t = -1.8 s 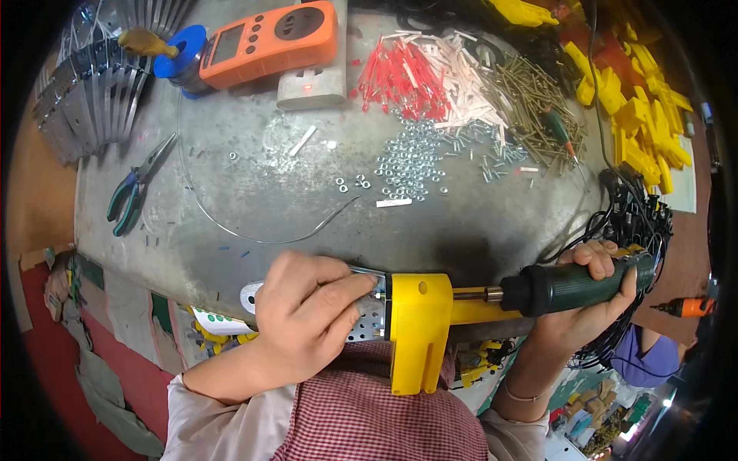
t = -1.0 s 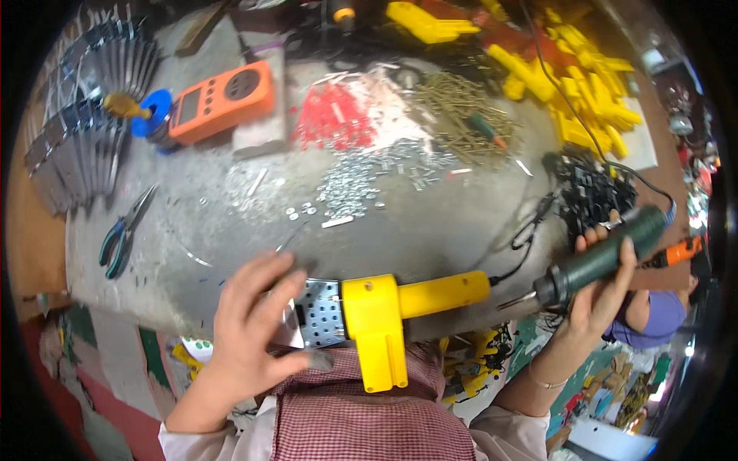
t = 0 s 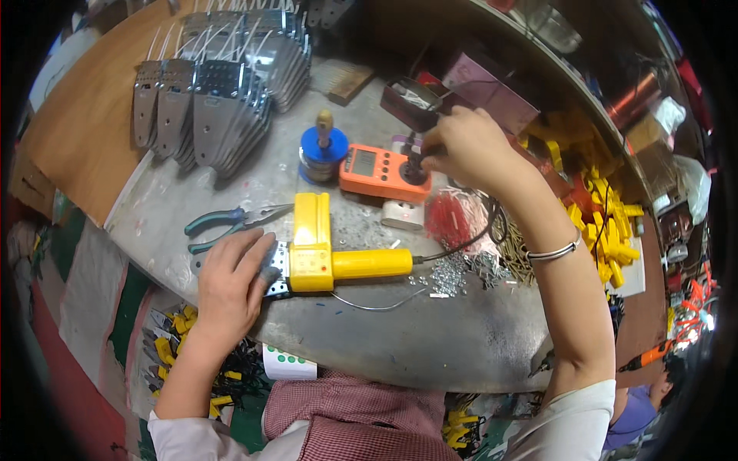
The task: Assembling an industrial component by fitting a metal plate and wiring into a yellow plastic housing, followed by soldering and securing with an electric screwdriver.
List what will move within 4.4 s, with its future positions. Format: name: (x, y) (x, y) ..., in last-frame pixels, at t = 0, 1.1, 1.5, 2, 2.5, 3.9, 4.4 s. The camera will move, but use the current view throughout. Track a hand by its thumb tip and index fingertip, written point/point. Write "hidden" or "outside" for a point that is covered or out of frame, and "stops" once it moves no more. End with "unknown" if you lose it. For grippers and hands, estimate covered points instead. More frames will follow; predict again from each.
assembled yellow heating tool with cord: (311, 263) (313, 264) (313, 264) (305, 237) (232, 373) hidden hidden
perforated metal heating plate: hidden hidden hidden hidden hidden (395, 302) (431, 354)
white sheet of green stickers: (288, 363) (272, 360) (282, 363) stops
left hand: (258, 276)/(268, 237) (281, 372)/(285, 355) (225, 342)/(218, 324) (353, 297)/(380, 238) (274, 395)/(279, 367) (346, 324)/(383, 284) (431, 377)/(464, 324)
right hand: (427, 163)/(430, 147) (290, 358)/(296, 349) (354, 254)/(358, 250) (428, 134)/(431, 112) (395, 404)/(386, 340) (555, 250)/(550, 243) (517, 210)/(526, 204)

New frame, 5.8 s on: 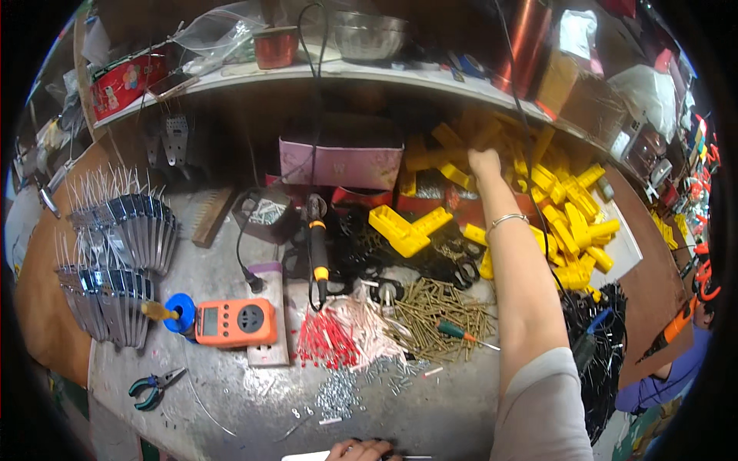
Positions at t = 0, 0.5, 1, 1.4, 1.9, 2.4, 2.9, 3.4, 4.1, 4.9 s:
perforated metal heating plate: (314, 456) (316, 453) outside outside outside outside outside outside outside outside
yellow plastic housing half: hidden (421, 270) outside outside outside (342, 424) (343, 447) (344, 456) outside (411, 441)
long brass screws: hidden hidden hidden hidden hidden (426, 448) outside outside outside hidden
left hand: outside/(401, 453) outside/(401, 428) outside outside/(352, 446) outside/(369, 450) outside/(340, 422) outside/(340, 443) outside/(342, 447) outside/(354, 451) outside/(380, 440)
right hand: (465, 149)/(476, 154) (508, 246)/(496, 244) (501, 351)/(497, 338) (493, 289)/(493, 286) (491, 272)/(490, 265) (435, 446)/(437, 430) outside/(419, 454) outside outside (443, 456)/(433, 436)

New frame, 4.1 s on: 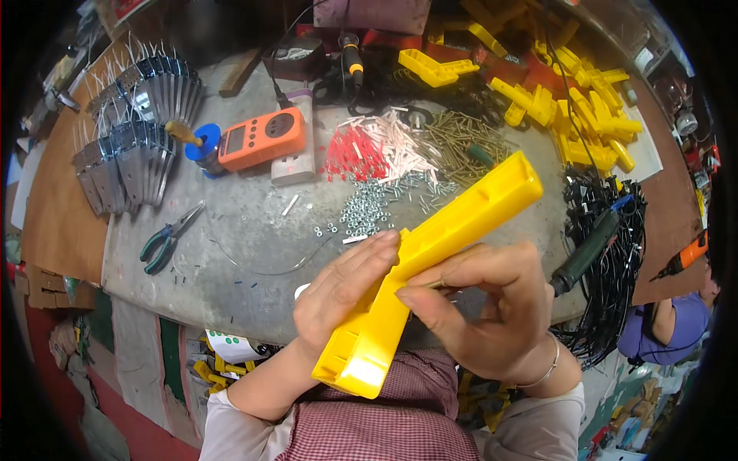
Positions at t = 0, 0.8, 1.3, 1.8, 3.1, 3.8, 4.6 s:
dark green electric screwdriver: (586, 251) (586, 251) (586, 251) (586, 251) (542, 280) (533, 279) (542, 277)
perforated metal heating plate: (302, 293) (359, 303) (362, 299) (335, 291) (316, 295) (340, 307) (340, 307)
yellow plastic housing half: (398, 277) (440, 284) (445, 280) (441, 265) (418, 290) stops
left hand: (393, 295)/(385, 248) (401, 337)/(409, 270) (405, 335)/(407, 267) (418, 340)/(477, 286) (391, 335)/(445, 265) (313, 252)/(314, 233) (312, 240)/(310, 236)
right hand: (421, 295)/(444, 266) (472, 309)/(465, 275) (467, 312)/(460, 278) (441, 330)/(465, 290) (608, 264)/(586, 235) (587, 256)/(566, 237) (592, 256)/(569, 237)

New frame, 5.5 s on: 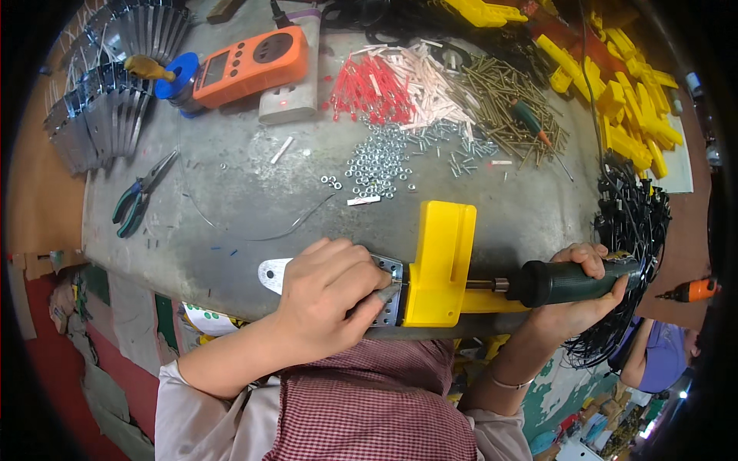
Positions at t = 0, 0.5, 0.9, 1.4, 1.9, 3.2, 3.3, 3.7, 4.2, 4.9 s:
dark green electric screwdriver: (571, 281) (571, 282) (569, 281) (576, 316) (559, 321) (563, 318) (561, 317) (560, 315) (565, 331) (606, 244)
perforated metal heating plate: (346, 286) (349, 287) (344, 289) (343, 289) (362, 285) (337, 275) (336, 274) (346, 270) (330, 270) (297, 251)
yellow plastic housing half: (442, 277) (442, 277) (442, 277) (438, 277) (435, 272) (435, 272) (435, 272) (435, 272) (418, 276) (363, 278)
left hand: (372, 294)/(379, 283) (373, 299)/(381, 287) (374, 302)/(391, 284) (397, 329)/(402, 263) (382, 311)/(384, 240) (369, 323)/(370, 316) (368, 323)/(369, 317) (365, 323)/(382, 308) (349, 318)/(357, 312) (269, 230)/(278, 204)
right hand: (624, 278)/(607, 254) (630, 275)/(611, 253) (632, 269)/(608, 247) (637, 318)/(627, 286) (616, 324)/(605, 296) (615, 318)/(603, 293) (615, 319)/(603, 293) (620, 316)/(607, 290) (609, 337)/(600, 303) (658, 258)/(657, 261)

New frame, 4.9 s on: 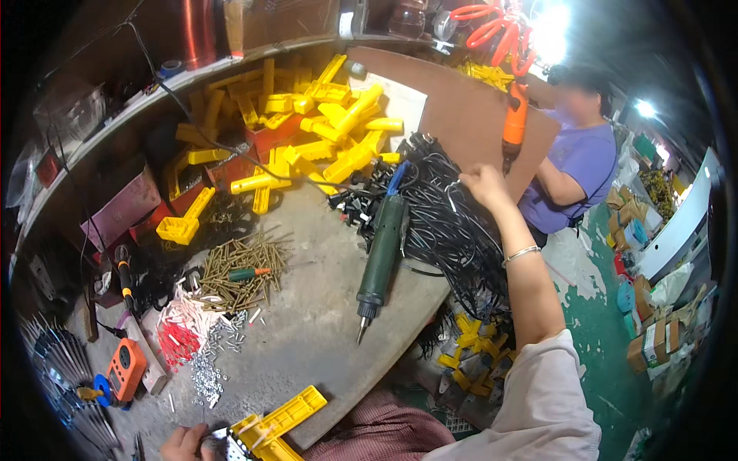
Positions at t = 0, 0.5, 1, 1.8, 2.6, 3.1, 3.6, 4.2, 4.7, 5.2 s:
yellow plastic housing half: (271, 432) (264, 428) (261, 426) (262, 425) (267, 427) (263, 431) (255, 435) stops
black power cord with plug: hidden hidden hidden hidden (476, 174) (462, 132) (382, 139) (307, 324) (341, 303) (338, 323)
left hand: (203, 443)/(196, 428) (214, 451)/(207, 430) (213, 449)/(210, 430) (214, 449)/(213, 436) (214, 456)/(213, 441) (233, 453)/(228, 442) (334, 443)/(318, 420) (324, 438)/(319, 428) (307, 451)/(298, 444) outside
right hand: (462, 171)/(468, 170) (443, 160)/(452, 155) (443, 191)/(454, 190) (464, 173)/(468, 154) (470, 151)/(469, 156) (478, 131)/(478, 130) (401, 164)/(374, 156) (340, 339)/(326, 289) (328, 439)/(322, 431) (313, 451)/(307, 449)

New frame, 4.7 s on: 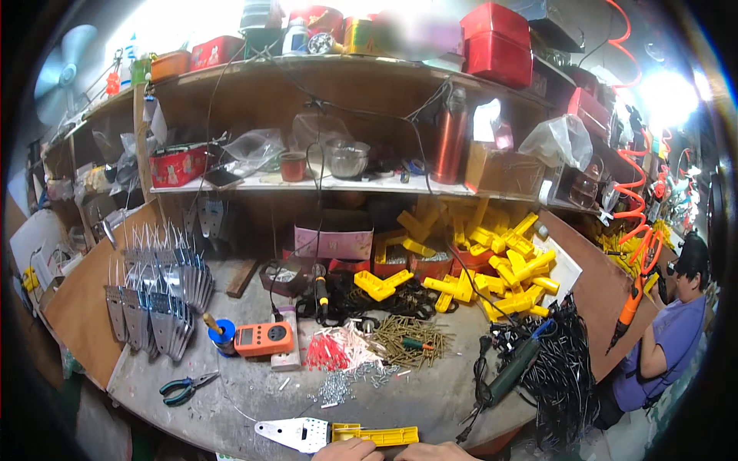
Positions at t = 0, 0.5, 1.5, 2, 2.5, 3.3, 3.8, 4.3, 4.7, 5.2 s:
black power cord with plug: (480, 386) (472, 397) (445, 407) (451, 402) stops
small white insulating sleeve: (284, 384) (284, 384) (284, 384) (273, 388) (332, 421) (332, 426) (333, 428) (335, 430) (334, 433) hidden
left hand: outside outside (296, 428)/(301, 412) (283, 391)/(282, 382) (337, 428)/(336, 418) (338, 435)/(337, 424) (333, 435)/(336, 426) (341, 437)/(340, 428) (341, 440)/(340, 431) outside/(366, 455)
right hand: outside/(402, 460) outside (375, 457)/(376, 455) (380, 447)/(379, 447) (376, 444)/(379, 446) (377, 446)/(381, 447) (378, 448)/(382, 449) (381, 451)/(385, 451) (379, 451)/(383, 452) outside/(375, 450)

